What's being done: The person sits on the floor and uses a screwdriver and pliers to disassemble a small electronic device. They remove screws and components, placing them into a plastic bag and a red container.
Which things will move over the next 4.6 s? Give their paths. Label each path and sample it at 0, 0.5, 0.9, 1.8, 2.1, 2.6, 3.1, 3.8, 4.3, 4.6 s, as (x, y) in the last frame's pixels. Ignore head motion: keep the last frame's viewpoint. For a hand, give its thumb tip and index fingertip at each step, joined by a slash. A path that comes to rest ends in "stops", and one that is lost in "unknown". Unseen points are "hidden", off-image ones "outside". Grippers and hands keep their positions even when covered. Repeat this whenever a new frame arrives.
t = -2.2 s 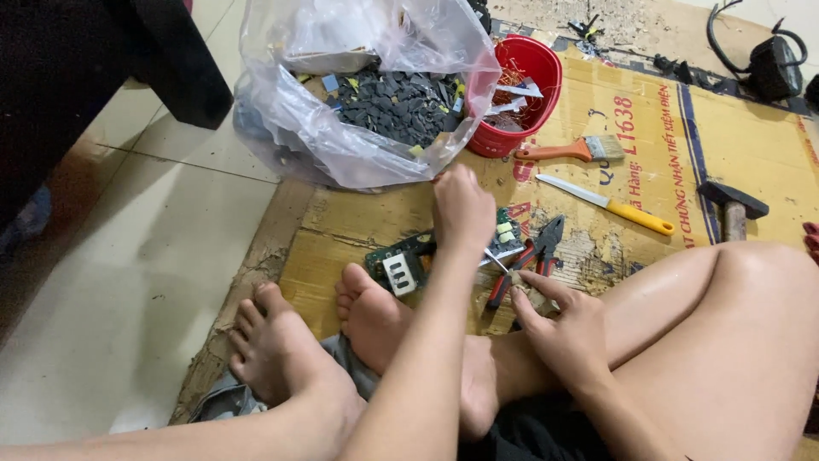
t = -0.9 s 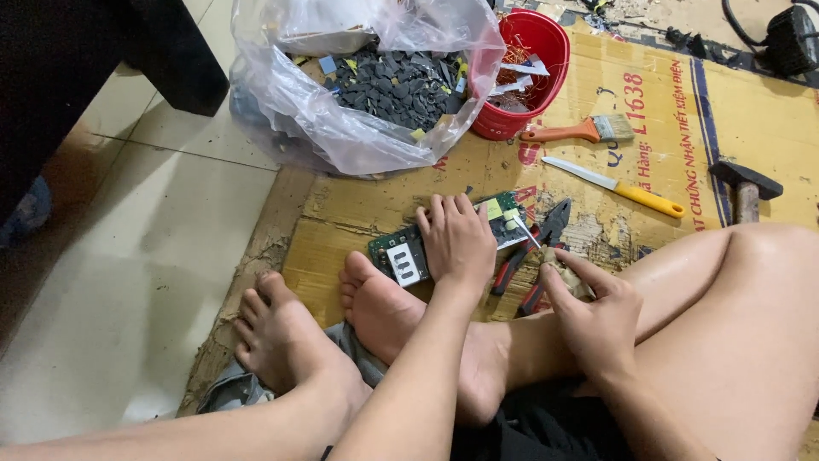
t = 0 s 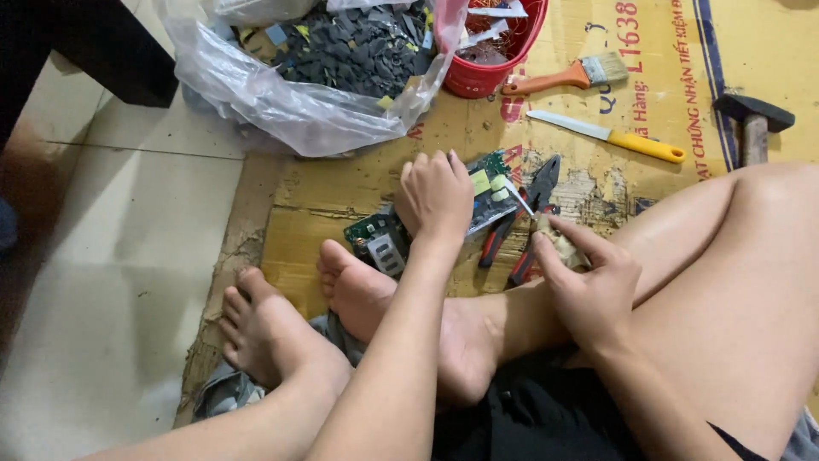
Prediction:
screwdriver with taped handle: (543, 225) (537, 211) (561, 227) (545, 217) (546, 204) (525, 182) (529, 165) (503, 171) (525, 199) (531, 204)
left hand: (452, 151)/(451, 167) (467, 180)/(442, 179) (497, 199)/(453, 172) (467, 222)/(458, 177) (469, 224)/(453, 178) (488, 215)/(451, 178) (482, 216)/(449, 174) (479, 220)/(445, 179) (488, 220)/(446, 183) (490, 221)/(447, 182)
right hand: (537, 243)/(550, 219) (536, 230)/(547, 202) (564, 240)/(573, 224) (553, 227)/(566, 213) (554, 215)/(562, 197) (536, 177)/(533, 175) (535, 157)/(538, 157) (507, 167)/(515, 160) (532, 203)/(531, 197) (530, 212)/(535, 204)

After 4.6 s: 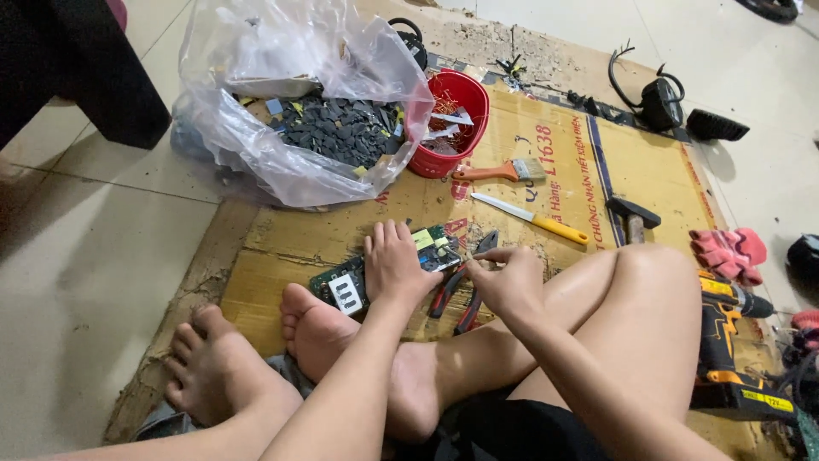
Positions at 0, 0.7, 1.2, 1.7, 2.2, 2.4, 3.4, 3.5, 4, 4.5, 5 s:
screwdriver with taped handle: (471, 259) (471, 249) (466, 255) (473, 243) (463, 238) (464, 232) (456, 263) (471, 254) (478, 253) (474, 256) (472, 259)
green circuit board: (386, 269) (387, 269) (389, 268) (387, 267) (389, 268) (386, 267) (385, 271) (388, 263) (387, 249) (393, 249) (388, 257)
left hand: (437, 272)/(403, 235) (433, 274)/(405, 236) (434, 277)/(411, 236) (435, 276)/(413, 237) (439, 274)/(409, 234) (438, 272)/(409, 232) (437, 259)/(394, 235) (438, 258)/(388, 233) (431, 262)/(382, 200) (450, 268)/(411, 234) (449, 271)/(412, 240)
right hand: (469, 264)/(474, 259) (477, 252)/(482, 249) (471, 250)/(470, 245) (476, 246)/(477, 242) (470, 236)/(468, 236) (467, 232)/(467, 229) (463, 268)/(462, 274) (474, 254)/(475, 275) (475, 262)/(480, 256) (474, 259)/(465, 253) (473, 264)/(464, 257)

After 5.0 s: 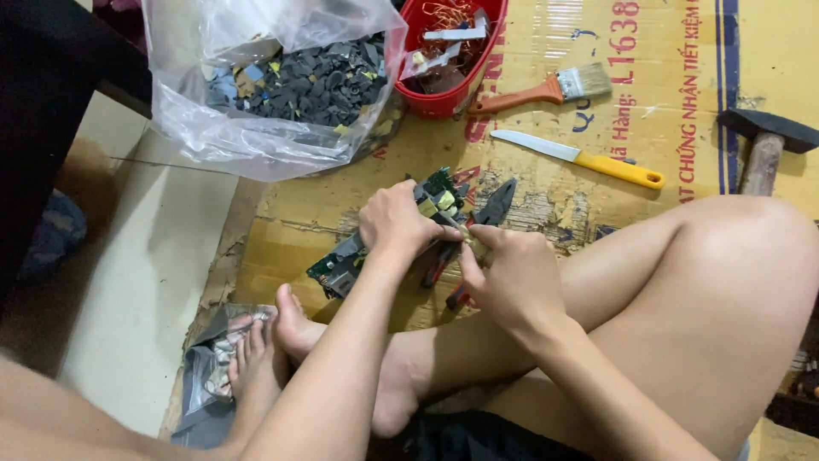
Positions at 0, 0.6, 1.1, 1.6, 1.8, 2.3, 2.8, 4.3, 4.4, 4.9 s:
screwdriver with taped handle: (471, 239) (480, 227) (491, 223) (490, 230) (486, 229) (493, 231) (477, 232) (483, 233) (484, 232) (493, 234)
green circuit board: (386, 233) (392, 246) (389, 248) (390, 250) (391, 249) (391, 252) (391, 257) stops
left hand: (459, 244)/(421, 207) (460, 245)/(422, 215) (458, 245)/(418, 214) (459, 243)/(419, 215) (460, 243)/(421, 216) (459, 248)/(419, 219) (460, 249)/(421, 219) (463, 247)/(415, 227) stops
right hand: (465, 250)/(466, 234) (483, 239)/(480, 221) (501, 215)/(504, 228) (500, 226)/(503, 244) (496, 230)/(494, 244) (506, 235)/(499, 240) (490, 233)/(488, 243) (496, 228)/(510, 242) (497, 227)/(505, 245) (507, 228)/(513, 244)

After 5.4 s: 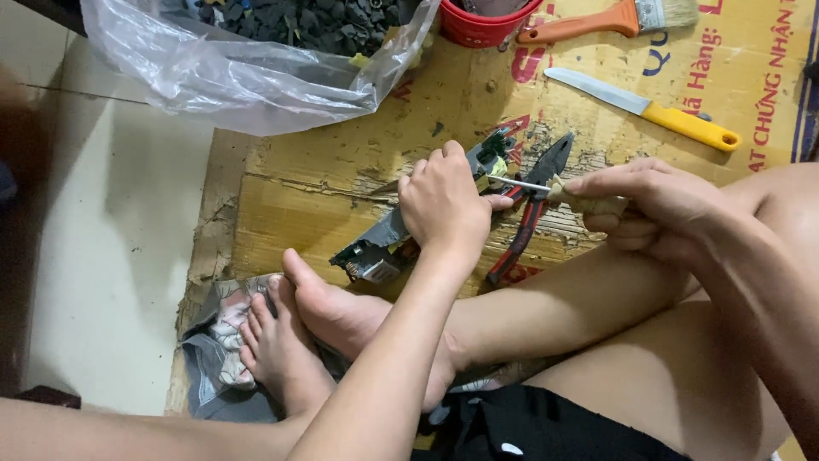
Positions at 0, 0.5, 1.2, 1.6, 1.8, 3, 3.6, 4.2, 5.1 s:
screwdriver with taped handle: (557, 190) (544, 185) (524, 195) (526, 209) (575, 209) (554, 156) (599, 147) (573, 137) (598, 148)
left hand: (509, 202)/(456, 172) (507, 203)/(463, 163) (504, 199)/(459, 161) (491, 201)/(461, 169) (508, 214)/(458, 170) (501, 209)/(447, 159) (497, 209)/(454, 160) (504, 197)/(457, 146) (499, 212)/(448, 146)
right hand: (578, 184)/(562, 195) (549, 179)/(557, 201) (537, 193)/(524, 187) (508, 215)/(515, 200) (571, 216)/(583, 203) (521, 177)/(537, 157) (568, 155)/(581, 163) (532, 157)/(552, 151) (565, 156)/(582, 160)

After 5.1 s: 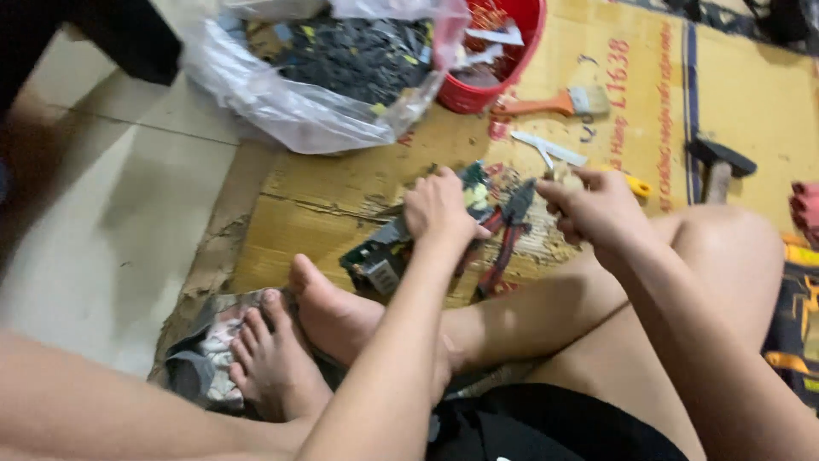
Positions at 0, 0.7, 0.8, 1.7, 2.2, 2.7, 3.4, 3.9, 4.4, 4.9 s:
screwdriver with taped handle: (561, 178) (531, 218) (531, 216) (526, 215) (512, 202) (516, 215) (494, 232) (509, 217) (477, 194) (482, 187)
left hand: (483, 236)/(440, 183) (485, 237)/(448, 189) (486, 238)/(448, 188) (485, 241)/(451, 193) (480, 236)/(446, 189) (478, 236)/(442, 193) (474, 238)/(442, 193) (478, 233)/(442, 187) (476, 236)/(440, 191) (461, 171)/(436, 179)
right hand: (539, 183)/(549, 187) (543, 235)/(530, 211) (538, 232)/(526, 208) (526, 227)/(517, 212) (513, 211)/(505, 201) (512, 232)/(512, 213) (484, 241)/(495, 220) (507, 227)/(514, 214) (492, 196)/(496, 194) (489, 200)/(510, 204)

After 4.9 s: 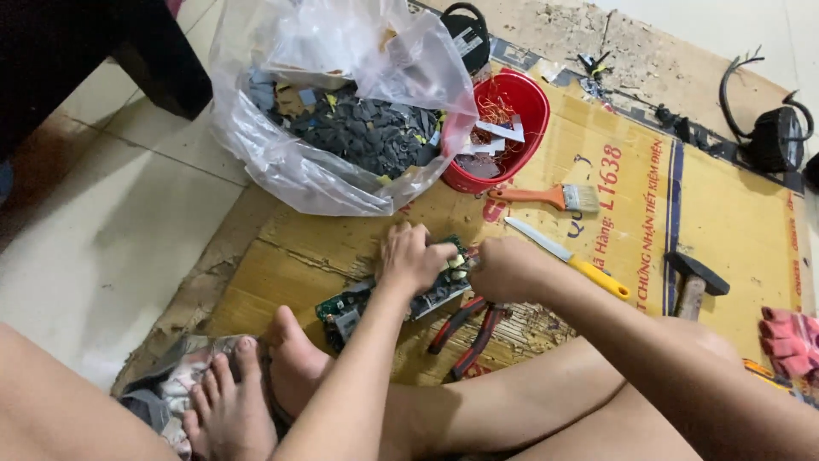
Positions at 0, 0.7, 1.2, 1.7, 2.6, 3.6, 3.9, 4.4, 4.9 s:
screwdriver with taped handle: (470, 265) (462, 264) (472, 273) (480, 286) (506, 272) (462, 271) (464, 274) (481, 291) (497, 292)
left hand: (451, 247)/(428, 248) (400, 217)/(370, 215) (404, 222)/(378, 225) (409, 223)/(378, 213) (403, 231)/(381, 211) (395, 229)/(381, 213) (397, 232)/(382, 215) (401, 232)/(380, 217) (396, 232)/(381, 210)
right hand: (475, 280)/(495, 285) (464, 276)/(477, 279) (471, 288)/(481, 312) (479, 306)/(484, 307) (504, 282)/(511, 288) (471, 282)/(484, 302) (467, 279)/(480, 306) (480, 301)/(487, 289) (507, 283)/(487, 288)

